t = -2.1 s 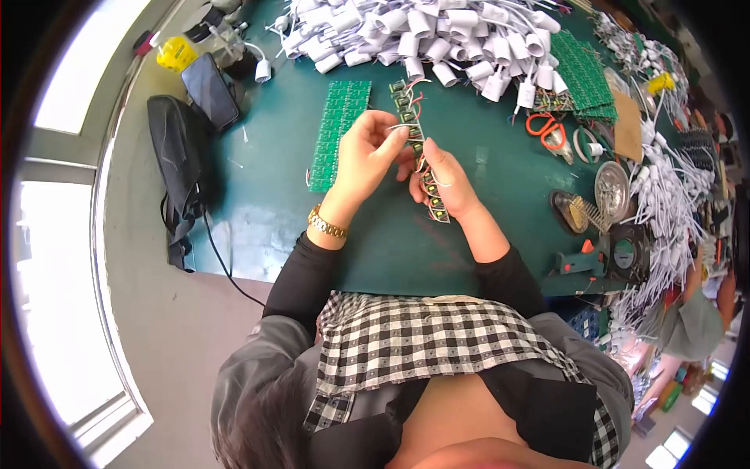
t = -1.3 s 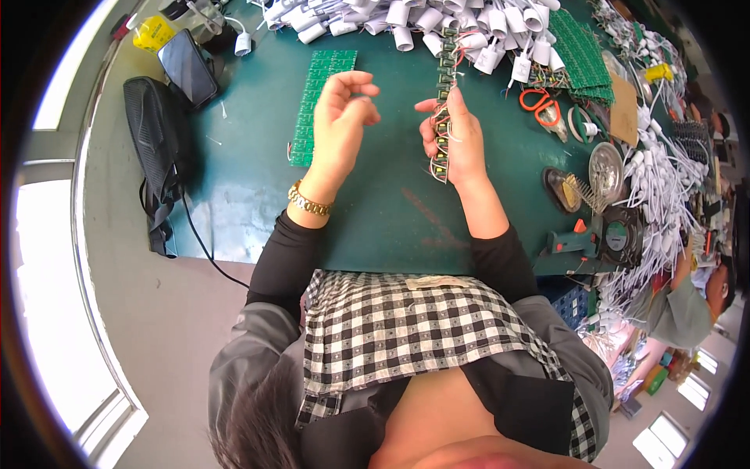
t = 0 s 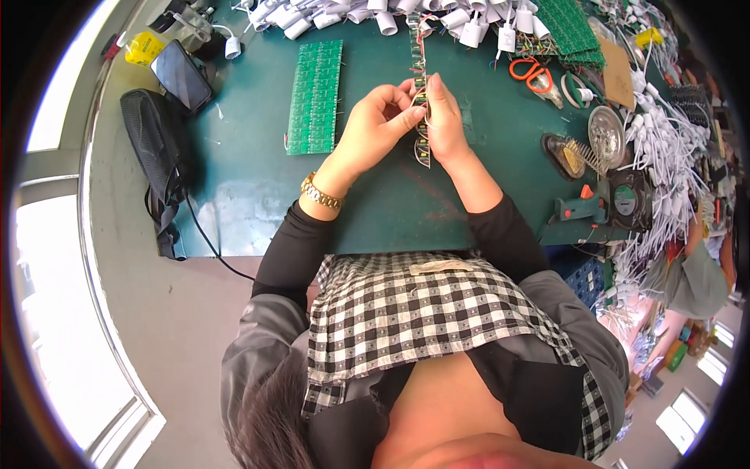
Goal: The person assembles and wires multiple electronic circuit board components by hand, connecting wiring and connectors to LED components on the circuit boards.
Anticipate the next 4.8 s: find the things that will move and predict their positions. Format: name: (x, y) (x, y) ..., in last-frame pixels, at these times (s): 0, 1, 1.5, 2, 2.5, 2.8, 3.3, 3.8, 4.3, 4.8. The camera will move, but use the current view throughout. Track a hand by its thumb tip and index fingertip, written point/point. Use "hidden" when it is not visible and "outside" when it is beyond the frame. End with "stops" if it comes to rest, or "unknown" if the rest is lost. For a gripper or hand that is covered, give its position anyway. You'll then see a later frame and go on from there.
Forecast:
green circuit board strip with red and white wires: (421, 94) (422, 99) (421, 108) (434, 98) (423, 104) (448, 90) (443, 141) (397, 140) (381, 130) (364, 118)
left hand: (419, 111)/(409, 112) (409, 103)/(410, 113) (402, 93)/(400, 108) (346, 73)/(361, 78) (399, 92)/(392, 98) (326, 60)/(326, 72) (381, 97)/(442, 98) (377, 84)/(431, 91) (381, 80)/(404, 88) (395, 84)/(391, 92)
right hand: (439, 76)/(414, 93) (436, 78)/(415, 91) (425, 75)/(409, 84) (448, 65)/(440, 75) (428, 73)/(421, 83) (466, 65)/(458, 71) (425, 141)/(437, 124) (435, 179)/(417, 169) (414, 89)/(415, 51) (416, 75)/(415, 57)

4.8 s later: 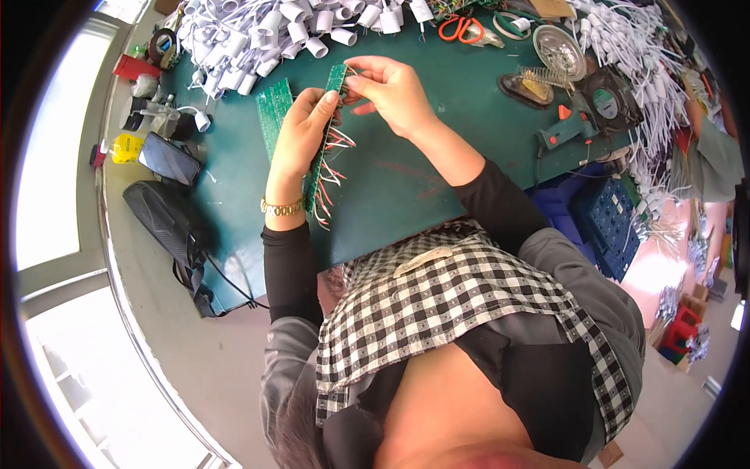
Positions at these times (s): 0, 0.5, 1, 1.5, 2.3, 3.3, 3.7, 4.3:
green circuit board strip with red and white wires: (323, 135) (320, 144) (338, 148) (318, 143) (345, 144) (344, 142) (349, 143) (353, 145)
left hand: (334, 95)/(338, 104) (307, 96)/(329, 111) (341, 103)/(345, 118) (296, 95)/(334, 104) (328, 100)/(354, 110) (304, 105)/(346, 91) (310, 104)/(358, 95) (322, 107)/(356, 111)
right hand: (347, 80)/(343, 66) (365, 89)/(353, 63) (355, 100)/(361, 105) (367, 81)/(361, 89) (366, 107)/(362, 66) (349, 132)/(340, 113) (349, 126)/(349, 122) (357, 104)/(354, 105)

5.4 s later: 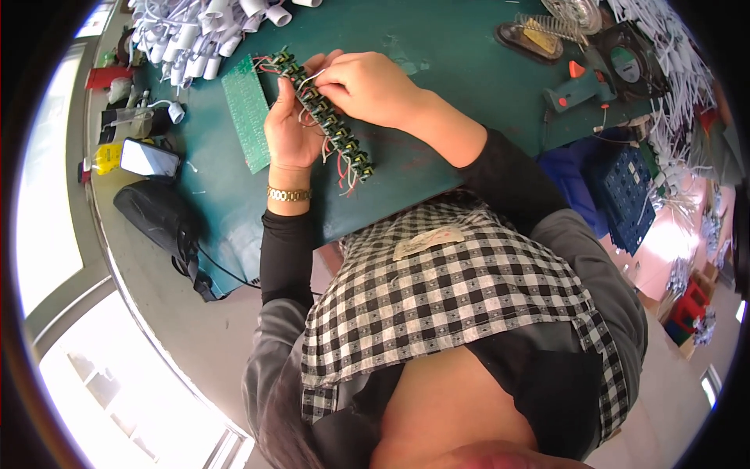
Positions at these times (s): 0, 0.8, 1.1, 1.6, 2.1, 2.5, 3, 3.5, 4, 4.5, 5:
green circuit board strip with red and white wires: (322, 113) (310, 114) (321, 118) (320, 100) (352, 57) (383, 39) stops
green circuit board strip with red and white wires: (259, 113) (259, 113) (259, 113) (259, 113) (261, 108) (242, 110) (283, 113) (228, 120) (277, 82) (240, 114) (248, 116)
green circuit board strip with folded wires: (241, 121) (241, 121) (241, 121) (241, 121) (243, 118) (239, 106) (272, 122) (238, 134) (251, 129) (241, 148) (241, 148)
left hand: (277, 77)/(321, 57) (284, 77)/(300, 71) (300, 74)/(314, 78) (277, 72)/(292, 71) (275, 102)/(235, 95) (236, 94)/(225, 82) (253, 77)/(284, 62) (235, 103)/(232, 92) (231, 93)/(238, 88) (231, 94)/(236, 76) (209, 126)/(246, 57)
right hand: (321, 90)/(317, 84) (339, 34)/(342, 33) (320, 72)/(324, 80) (383, 6)/(376, 10) (339, 114)/(321, 87) (343, 86)/(337, 41) (293, 87)/(286, 86) (263, 104)/(253, 90) (282, 59)/(287, 64) (282, 106)/(264, 64) (242, 111)/(234, 66)

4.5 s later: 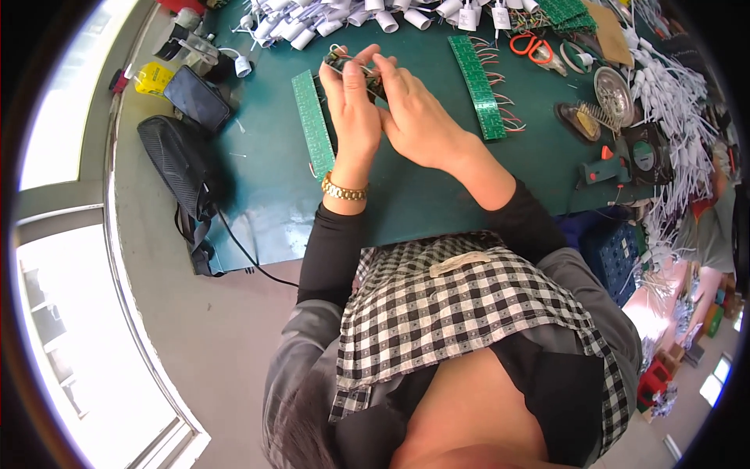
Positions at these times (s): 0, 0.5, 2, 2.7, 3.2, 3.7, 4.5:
green circuit board strip with red and white wires: (373, 84) (396, 89) (412, 121) (429, 127) (395, 117) (406, 124) (381, 112)
left hand: (348, 65)/(351, 52) (326, 81)/(368, 40) (399, 85)/(418, 81) (402, 86)/(430, 89) (356, 78)/(389, 69) (379, 74)/(405, 79) (353, 73)/(379, 65)
right hand: (384, 99)/(388, 55) (359, 84)/(365, 42) (419, 48)/(420, 45) (414, 57)/(412, 55) (460, 38)/(451, 36) (413, 102)/(417, 113) (390, 128)/(399, 107)

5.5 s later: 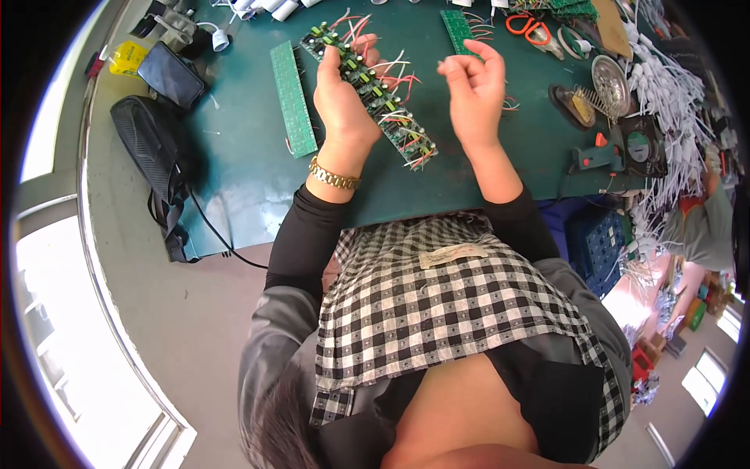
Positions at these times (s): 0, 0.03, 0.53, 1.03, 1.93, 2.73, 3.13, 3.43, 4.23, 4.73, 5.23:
green circuit board strip with red and white wires: (371, 94) (367, 91) (359, 90) (381, 96) (368, 94) (399, 86) (374, 75) (379, 78) (375, 81) (374, 81) (414, 80)
left hand: (329, 49)/(372, 40) (325, 49)/(368, 39) (319, 52)/(356, 42) (357, 44)/(392, 47) (315, 59)/(350, 46) (383, 59)/(407, 67) (356, 50)/(376, 62) (363, 53)/(387, 63) (355, 56)/(379, 66) (341, 54)/(376, 61) (389, 54)/(419, 51)
right hand: (436, 68)/(456, 46) (439, 68)/(456, 46) (385, 132)/(396, 108) (407, 124)/(414, 120) (391, 142)/(409, 113) (456, 95)/(449, 94) (523, 85)/(514, 83) (420, 98)/(418, 88) (430, 123)/(444, 109) (477, 110)/(479, 112) (463, 93)/(466, 65)

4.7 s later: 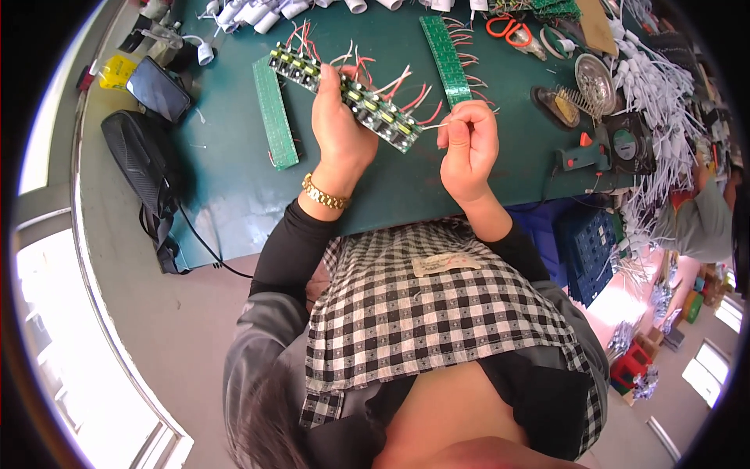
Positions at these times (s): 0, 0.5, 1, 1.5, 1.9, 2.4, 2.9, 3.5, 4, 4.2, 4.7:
green circuit board strip with red and white wires: (448, 63) (448, 63) (448, 63) (448, 63) (448, 63) (448, 63) (446, 68) (469, 54) (426, 87) (435, 93) (442, 94)
green circuit board strip with red and white wires: (347, 95) (390, 91) (390, 100) (423, 120) (472, 142) (412, 93) (409, 66) (412, 112) stops
green circuit board strip with folded wires: (274, 113) (274, 113) (274, 113) (274, 113) (274, 113) (274, 113) (274, 113) (274, 113) (274, 113) (274, 103) (329, 111)
left hand: (318, 67)/(353, 73) (364, 65)/(395, 60) (357, 71)/(384, 67) (377, 84)/(393, 99) (387, 88)/(425, 109) (389, 87)/(388, 70) (404, 65)/(374, 42) (412, 113)/(396, 91) (330, 89)/(314, 73) (285, 94)/(258, 83) (323, 74)/(342, 57)
right hand: (454, 117)/(456, 119) (439, 100)/(440, 73) (431, 114)/(440, 116) (419, 125)/(399, 102) (437, 133)/(446, 126) (405, 67)/(411, 67) (443, 54)/(449, 50) (464, 91)/(468, 65) (428, 118)/(425, 93) (439, 116)/(434, 93) (399, 94)/(409, 60)

